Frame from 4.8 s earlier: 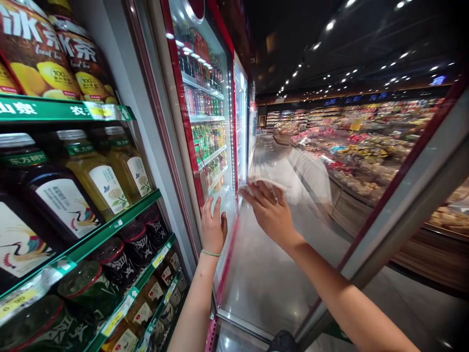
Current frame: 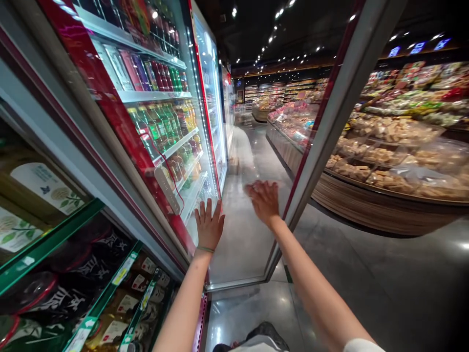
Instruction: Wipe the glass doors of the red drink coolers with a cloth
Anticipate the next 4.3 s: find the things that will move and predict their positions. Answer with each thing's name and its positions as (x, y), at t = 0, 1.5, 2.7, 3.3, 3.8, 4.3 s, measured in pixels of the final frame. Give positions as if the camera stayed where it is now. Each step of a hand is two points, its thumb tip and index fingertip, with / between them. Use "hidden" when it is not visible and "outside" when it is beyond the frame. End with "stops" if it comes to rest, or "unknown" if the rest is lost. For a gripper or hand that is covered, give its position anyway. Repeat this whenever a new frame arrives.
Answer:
small white cloth: (262, 186) (280, 190) (271, 193) (284, 194) (265, 196) (290, 185)
left hand: (222, 216)/(220, 202) (236, 213)/(228, 196) (207, 208)/(200, 191) stops
right hand: (255, 200)/(250, 189) (273, 198)/(277, 183) (255, 202)/(256, 185) (263, 199)/(280, 186) (258, 201)/(264, 187) (279, 193)/(284, 184)

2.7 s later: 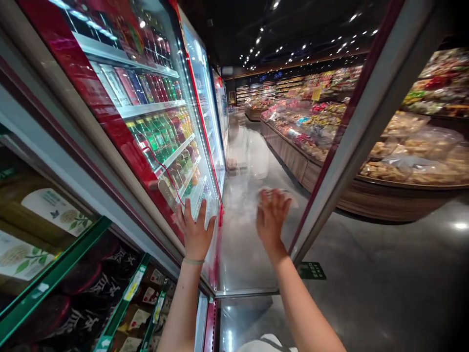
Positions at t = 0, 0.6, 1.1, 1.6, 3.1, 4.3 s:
small white cloth: (274, 198) (286, 197) (267, 199) (290, 188) (228, 202) (193, 208)
left hand: (213, 217)/(205, 201) (213, 215)/(205, 199) (213, 213)/(205, 198) (213, 213)/(204, 199) (213, 215)/(205, 200) (166, 224)/(168, 207)
right hand: (258, 206)/(259, 191) (266, 203)/(281, 190) (261, 204)/(266, 191) (281, 196)/(285, 187) (235, 205)/(232, 202) (197, 212)/(191, 212)

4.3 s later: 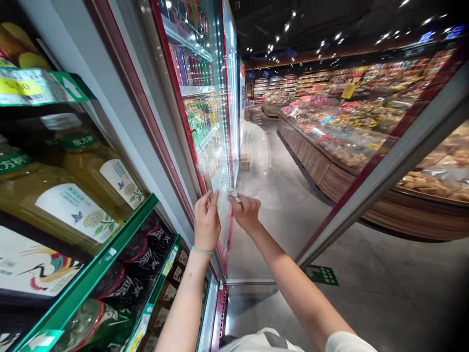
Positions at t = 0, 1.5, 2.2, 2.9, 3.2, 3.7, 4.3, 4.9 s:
small white cloth: (234, 197) (279, 219) (344, 228) (322, 224) (320, 231) (299, 235) (320, 237) (316, 229)
left hand: (214, 208)/(219, 191) (242, 214)/(250, 201) (287, 225)/(292, 209) (287, 224)/(294, 218) (279, 241)/(286, 239) (264, 238)/(268, 239) stops
right hand: (238, 201)/(233, 200) (276, 223)/(277, 222) (335, 232)/(332, 222) (312, 228)/(319, 226) (308, 232)/(312, 235) (303, 234)/(297, 239) (314, 238)/(306, 235) (311, 232)/(304, 228)

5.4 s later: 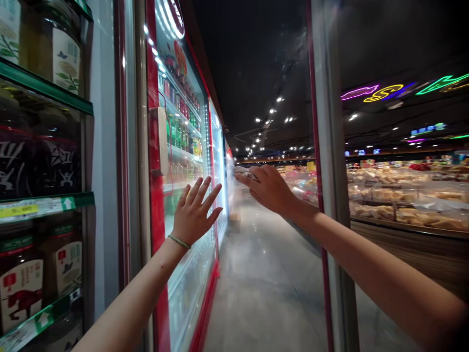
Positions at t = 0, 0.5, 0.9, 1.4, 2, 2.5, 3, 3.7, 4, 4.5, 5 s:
small white cloth: (244, 174) (240, 155) (216, 164) (211, 147) (181, 144) (154, 160) (148, 176) (176, 165) (187, 163) (216, 170) (231, 175)
left hand: (220, 206)/(221, 184) (202, 211)/(203, 192) (200, 213)/(201, 194) (198, 214)/(199, 195) (173, 217)/(172, 197) (169, 223)/(170, 203) (166, 222)/(167, 204) (162, 222)/(166, 207) (163, 222)/(167, 207) (164, 222)/(168, 206) (183, 226)/(187, 212)
right hand: (257, 174)/(238, 166) (250, 170)/(231, 162) (232, 167)/(214, 161) (219, 165)/(198, 157) (190, 158)/(169, 155) (169, 163)/(148, 164) (161, 174)/(145, 175) (190, 175)/(169, 175) (200, 181)/(174, 176) (225, 183)/(205, 182) (238, 190)/(218, 186)

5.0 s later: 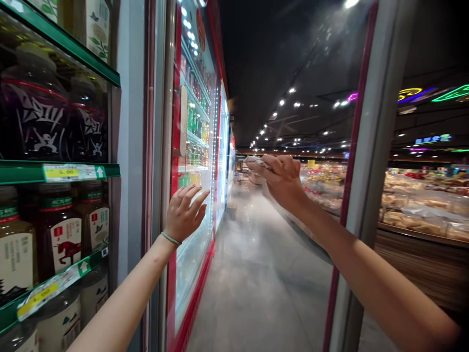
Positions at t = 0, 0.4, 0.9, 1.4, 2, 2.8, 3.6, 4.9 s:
small white cloth: (255, 162) (308, 173) (239, 157) (203, 166) (254, 176) (324, 199) (327, 154) (193, 163)
left hand: (204, 204)/(211, 191) (220, 208)/(229, 195) (207, 209)/(214, 195) (187, 218)/(193, 205) (187, 219)/(193, 208) stops
right hand: (260, 177)/(242, 171) (318, 187)/(299, 172) (244, 171)/(225, 158) (212, 179)/(193, 174) (266, 188)/(243, 185) (342, 210)/(314, 200) (328, 178)/(312, 154) (207, 169)/(185, 167)

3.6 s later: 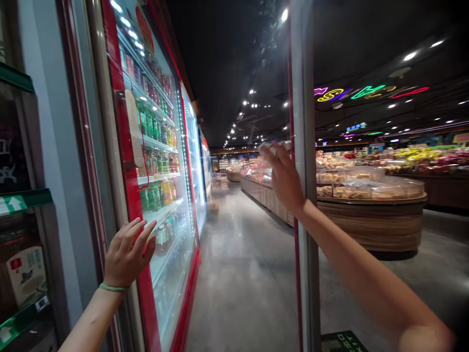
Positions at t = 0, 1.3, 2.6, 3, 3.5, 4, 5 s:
small white cloth: (271, 150) (146, 175) (134, 220) (223, 199) (213, 202) (201, 212) (291, 214)
left hand: (153, 235)/(155, 222) (150, 239)/(154, 225) (148, 260)/(155, 245) (150, 258)/(155, 243) (159, 252)/(159, 238) (157, 254)/(158, 239) (237, 245)/(244, 229)
right hand: (276, 171)/(259, 151) (164, 179)/(136, 180) (148, 221)/(125, 222) (237, 208)/(215, 202) (221, 213)/(202, 204) (205, 224)/(186, 219) (287, 229)/(280, 213)

